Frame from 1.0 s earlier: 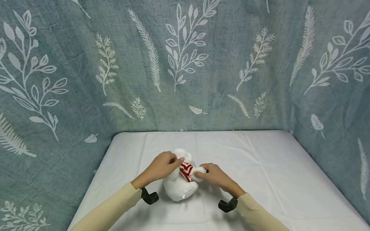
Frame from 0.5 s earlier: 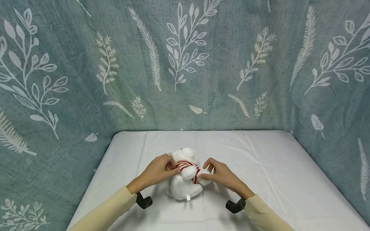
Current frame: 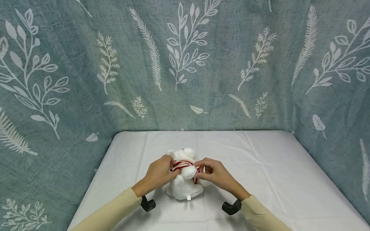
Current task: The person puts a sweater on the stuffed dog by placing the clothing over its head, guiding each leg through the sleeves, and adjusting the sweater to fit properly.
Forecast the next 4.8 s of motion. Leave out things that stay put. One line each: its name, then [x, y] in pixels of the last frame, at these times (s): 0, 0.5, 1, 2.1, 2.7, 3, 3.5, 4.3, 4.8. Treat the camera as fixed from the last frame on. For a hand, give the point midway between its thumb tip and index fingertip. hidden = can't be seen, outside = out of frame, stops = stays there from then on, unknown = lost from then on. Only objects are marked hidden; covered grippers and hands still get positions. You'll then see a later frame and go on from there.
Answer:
red and white striped sweater: [183, 164] [180, 163] [182, 163] [185, 169] [186, 170] stops
right hand: [198, 169] [188, 170] [190, 167] [193, 169] [193, 171] [191, 170] [197, 172] stops

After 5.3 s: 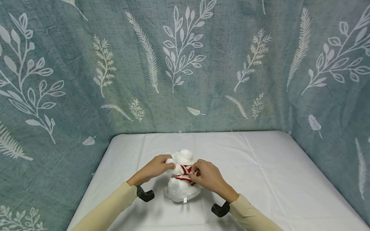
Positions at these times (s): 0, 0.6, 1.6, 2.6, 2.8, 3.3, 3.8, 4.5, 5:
white stuffed dog: [181, 178] [181, 177] [182, 164] [185, 162] [184, 166] [183, 167] [183, 168] [186, 173] [185, 171]
red and white striped sweater: [186, 175] [183, 172] [182, 169] [189, 178] [189, 182] [190, 184] [189, 184] [192, 182] [190, 180]
left hand: [177, 165] [177, 162] [181, 162] [184, 164] [185, 164] [183, 166] [175, 155] [195, 157] [191, 159]
right hand: [197, 173] [198, 164] [194, 161] [196, 163] [195, 165] [195, 167] [199, 168] stops

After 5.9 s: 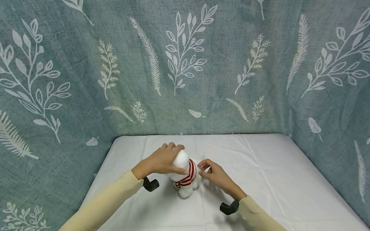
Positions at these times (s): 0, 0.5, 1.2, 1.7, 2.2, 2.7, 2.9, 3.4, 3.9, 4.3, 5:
white stuffed dog: [184, 173] [183, 172] [182, 173] [181, 172] [181, 172] [181, 172] [180, 172] [180, 172] [180, 171] [180, 170] [181, 166]
left hand: [190, 159] [189, 158] [188, 159] [183, 159] [185, 161] [184, 161] [183, 160] [183, 159] [174, 143] [176, 155] [182, 159]
right hand: [202, 167] [200, 165] [196, 165] [207, 170] [197, 161] [205, 166] [201, 167] [206, 180] [203, 180] [189, 183] [192, 173]

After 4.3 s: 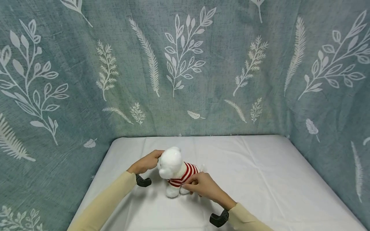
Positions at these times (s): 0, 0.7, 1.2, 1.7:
white stuffed dog: [179, 172] [180, 168] [186, 163] [189, 162]
red and white striped sweater: [187, 174] [189, 174] [192, 176] [196, 175]
left hand: [175, 156] [181, 160] [186, 163] [188, 163]
right hand: [188, 184] [191, 174] [198, 163] [200, 161]

